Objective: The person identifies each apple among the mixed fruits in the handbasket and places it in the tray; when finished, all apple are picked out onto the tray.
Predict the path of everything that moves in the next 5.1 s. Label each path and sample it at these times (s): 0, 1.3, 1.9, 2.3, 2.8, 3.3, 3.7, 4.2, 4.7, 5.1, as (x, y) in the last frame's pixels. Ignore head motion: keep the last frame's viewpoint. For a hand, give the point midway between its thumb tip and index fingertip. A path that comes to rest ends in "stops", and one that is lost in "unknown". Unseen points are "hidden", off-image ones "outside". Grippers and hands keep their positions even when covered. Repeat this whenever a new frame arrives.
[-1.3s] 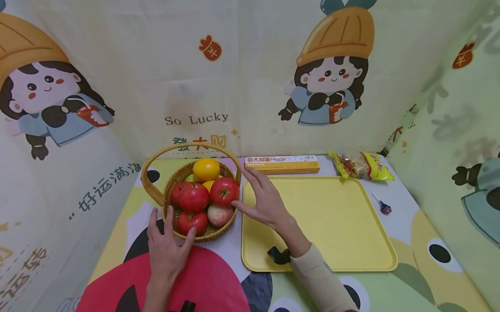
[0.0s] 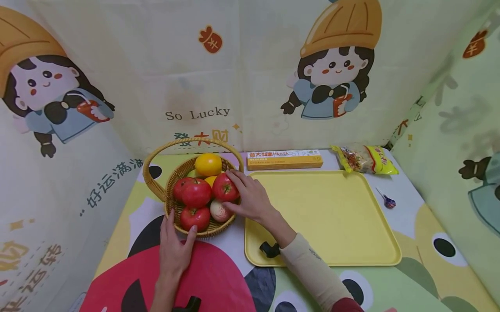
red apple: (226, 187) (229, 190) (247, 185) (259, 182) stops
left hand: (181, 220) (175, 219) (173, 222) stops
right hand: (223, 189) (226, 192) (245, 187) (258, 183) (260, 179) (258, 177) (257, 179) (257, 178) (258, 172) (255, 173)

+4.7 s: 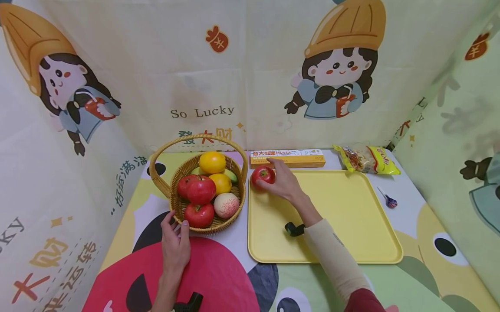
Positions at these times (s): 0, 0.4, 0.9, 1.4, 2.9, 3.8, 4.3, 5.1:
right hand: (262, 171) (259, 171) (249, 176) (239, 178) (205, 185) (197, 188) stops

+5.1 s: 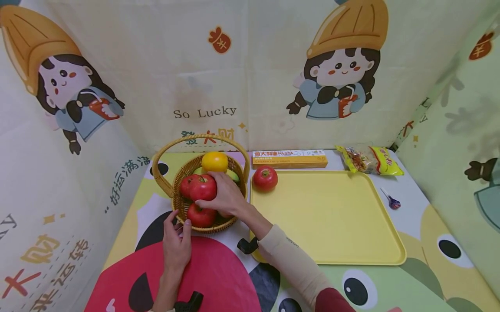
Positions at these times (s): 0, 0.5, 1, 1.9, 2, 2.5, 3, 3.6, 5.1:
red apple: (203, 188) (208, 187) (218, 188) (244, 186) (248, 184) (266, 177) (281, 171) (290, 173) (292, 176)
right hand: (200, 188) (205, 187) (213, 190) (240, 187) (244, 185) (263, 176) (280, 169) (289, 172) (292, 175)

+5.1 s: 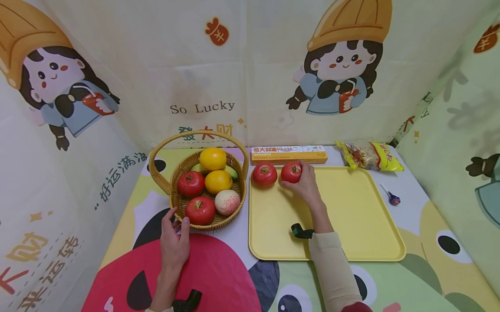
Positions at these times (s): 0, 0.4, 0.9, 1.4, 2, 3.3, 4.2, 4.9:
right hand: (292, 172) (294, 164) (288, 159) (270, 162) (241, 173) (198, 205) (196, 212) (195, 211)

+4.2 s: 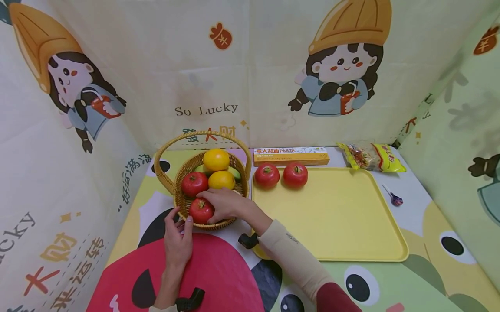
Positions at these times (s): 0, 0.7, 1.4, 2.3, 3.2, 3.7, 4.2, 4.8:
red apple: (202, 210) (202, 208) (203, 203) (223, 200) (261, 185) (286, 172) (309, 167) (323, 169)
right hand: (199, 212) (199, 210) (200, 205) (221, 202) (261, 188) (284, 174) (310, 166) (325, 167)

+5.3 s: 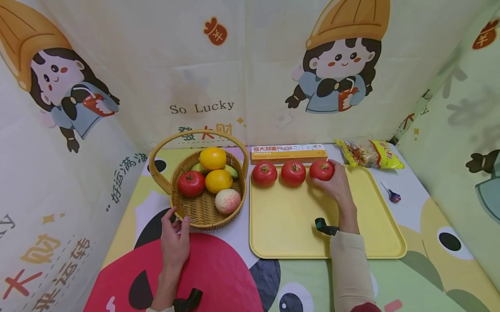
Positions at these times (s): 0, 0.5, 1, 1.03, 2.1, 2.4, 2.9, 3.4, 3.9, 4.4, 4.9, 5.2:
right hand: (324, 170) (325, 171) (327, 167) (328, 167) (308, 158) (298, 160) (271, 165) (246, 172) (222, 175) (205, 180) (193, 183) (190, 184)

